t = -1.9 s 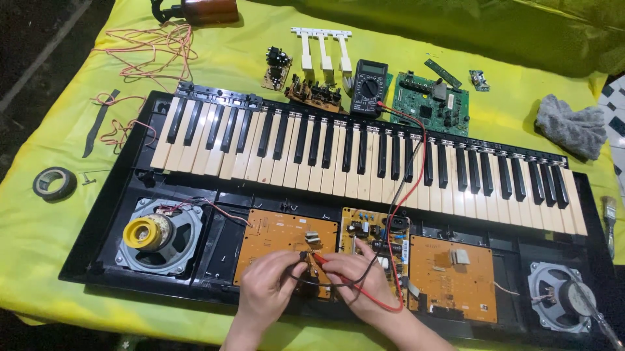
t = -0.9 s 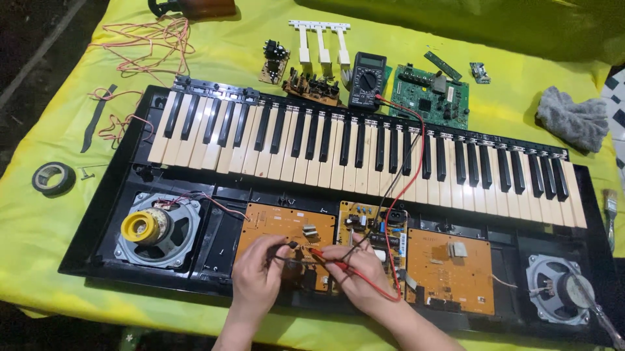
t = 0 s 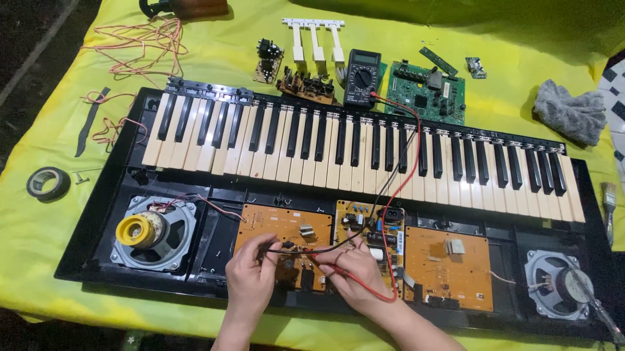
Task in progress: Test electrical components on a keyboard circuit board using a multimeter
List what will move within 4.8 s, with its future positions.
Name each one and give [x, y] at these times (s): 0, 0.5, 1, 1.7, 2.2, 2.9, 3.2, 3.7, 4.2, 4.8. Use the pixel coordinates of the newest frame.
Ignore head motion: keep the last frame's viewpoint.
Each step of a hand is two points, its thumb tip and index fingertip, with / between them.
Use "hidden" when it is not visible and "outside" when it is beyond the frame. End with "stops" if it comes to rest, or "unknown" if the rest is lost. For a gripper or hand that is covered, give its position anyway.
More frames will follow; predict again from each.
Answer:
black multimeter probe: [272, 247] [273, 246] [274, 249] [273, 247] [272, 245] [276, 246] [282, 255] [288, 255] [290, 253] [284, 256]
red multimeter probe: [318, 259] [310, 261] [311, 263] [310, 261] [308, 259] [339, 258] [330, 270] [322, 267] stops
left hand: [276, 247]/[273, 237] [276, 247]/[274, 238] [275, 249]/[273, 240] [274, 246]/[273, 242] [274, 246]/[272, 240] [277, 249]/[274, 243] [285, 259]/[283, 251] [294, 262]/[291, 250] [295, 258]/[293, 248] [290, 260]/[287, 252]
right hand: [323, 265]/[318, 262] [317, 273]/[312, 274] [314, 273]/[309, 274] [313, 272]/[309, 271] [317, 273]/[307, 270] [337, 263]/[335, 257] [336, 280]/[334, 273] [333, 280]/[325, 270] stops

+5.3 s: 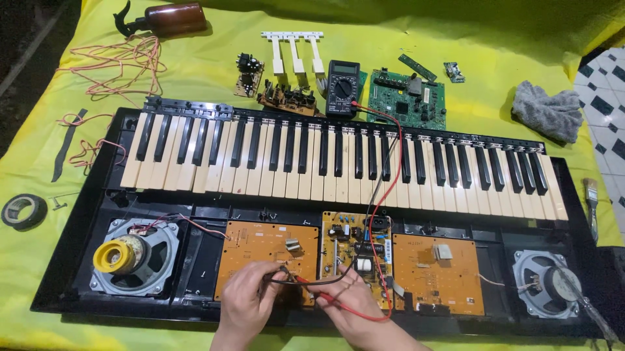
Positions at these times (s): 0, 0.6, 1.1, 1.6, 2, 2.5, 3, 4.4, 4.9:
left hand: [281, 277]/[278, 268] [281, 279]/[278, 270] [282, 280]/[279, 270] [283, 280]/[280, 271] [284, 280]/[280, 271] [283, 280]/[281, 271] [283, 279]/[281, 270] [287, 282]/[284, 272] [288, 286]/[287, 278]

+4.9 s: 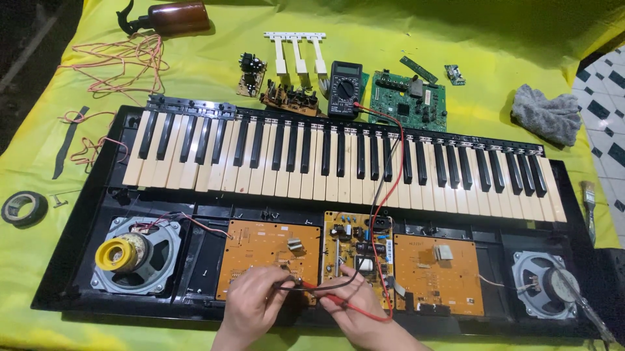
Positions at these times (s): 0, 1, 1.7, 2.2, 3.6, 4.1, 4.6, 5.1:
black multimeter probe: [281, 283] [290, 290] [294, 299] [301, 302] [282, 290] [270, 276] stops
red multimeter probe: [313, 289] [314, 290] [322, 293] [331, 292] [316, 304] [306, 307] [298, 311] [300, 309]
left hand: [290, 285]/[289, 277] [300, 293]/[296, 282] [307, 303]/[301, 294] [309, 306]/[304, 298] [292, 290]/[289, 282] [279, 279]/[279, 269] [285, 280]/[284, 272] [284, 280]/[284, 274]
right hand: [324, 298]/[315, 294] [322, 298]/[318, 297] [326, 293]/[328, 300] [334, 291]/[331, 294] [320, 312]/[314, 305] [312, 318]/[308, 311] [301, 327]/[301, 327] [300, 324]/[299, 320]

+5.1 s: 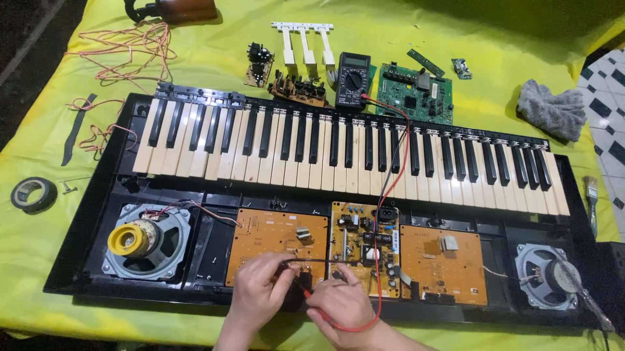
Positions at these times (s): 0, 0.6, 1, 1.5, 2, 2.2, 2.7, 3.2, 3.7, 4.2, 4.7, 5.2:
black multimeter probe: [282, 266] [278, 264] [279, 264] [279, 265] [280, 265] [278, 266] [279, 266] [280, 266] [284, 263] [346, 236] [365, 194] [355, 186]
red multimeter probe: [309, 295] [306, 297] [304, 297] [304, 297] [304, 296] [303, 297] [303, 298] [304, 298] [338, 316] [480, 279] [435, 255] [414, 212]
left hand: [293, 267]/[293, 261] [290, 262]/[288, 260] [290, 263]/[289, 260] [290, 263]/[289, 260] [291, 263]/[289, 261] [288, 262]/[287, 262] [289, 262]/[287, 262] [290, 262]/[289, 261] [298, 263]/[297, 261] [360, 244]/[359, 234] [379, 198]/[373, 193] [369, 194]/[364, 186]
right hand: [309, 309]/[308, 305] [310, 307]/[306, 303] [309, 308]/[304, 307] [305, 306]/[305, 305] [304, 305]/[304, 302] [303, 308]/[302, 303] [301, 307]/[299, 301] [301, 306]/[299, 302] [346, 328]/[337, 324] [475, 282]/[470, 281] [430, 257]/[431, 254] [410, 216]/[405, 211]

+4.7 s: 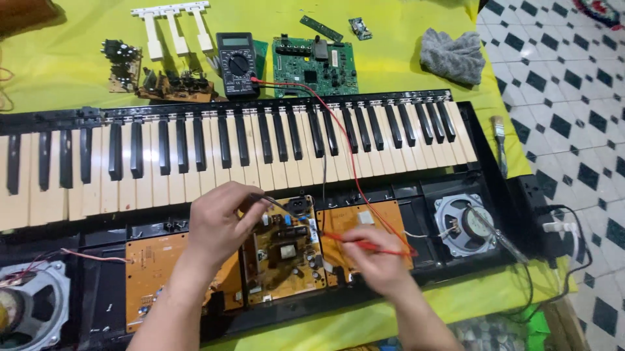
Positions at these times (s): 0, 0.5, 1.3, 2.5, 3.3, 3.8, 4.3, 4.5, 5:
black multimeter probe: [254, 198] [243, 191] [237, 196] [242, 192] [245, 193] [242, 192] [246, 193] stops
red multimeter probe: [347, 240] [309, 205] [285, 214] stops
left hand: [269, 199]/[264, 194] [260, 195]/[254, 188] [259, 197]/[253, 194] [258, 193]/[254, 191] [259, 193]/[256, 192] [255, 192]/[253, 191] [258, 192]/[256, 192] stops
right hand: [342, 243]/[343, 239] [305, 210]/[302, 205] [279, 216]/[282, 217] [285, 214]/[280, 213] stops

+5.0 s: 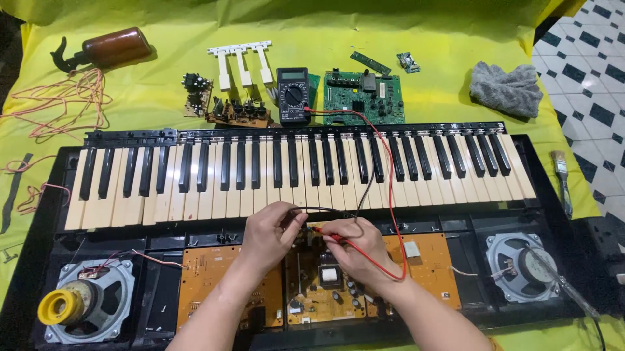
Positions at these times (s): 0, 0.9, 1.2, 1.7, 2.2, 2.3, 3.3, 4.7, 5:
black multimeter probe: [290, 215] [290, 219] [295, 221] [293, 220] [296, 223] [296, 223] [292, 222] [310, 238] [310, 238]
red multimeter probe: [324, 233] [336, 230] [333, 229] [336, 231] [335, 233] [334, 233] [342, 226] [333, 251] [332, 253]
left hand: [303, 214]/[301, 214] [306, 219]/[304, 218] [309, 217]/[308, 217] [306, 217]/[306, 217] [310, 220]/[311, 219] [309, 220]/[311, 219] [306, 219]/[307, 217] [318, 236]/[317, 233] [319, 235]/[316, 234]
right hand: [325, 235]/[322, 232] [333, 232]/[331, 229] [332, 231]/[330, 228] [335, 232]/[331, 231] [330, 233]/[328, 232] [330, 234]/[328, 233] [339, 228]/[336, 227] [325, 248]/[327, 253] [325, 249]/[321, 249]

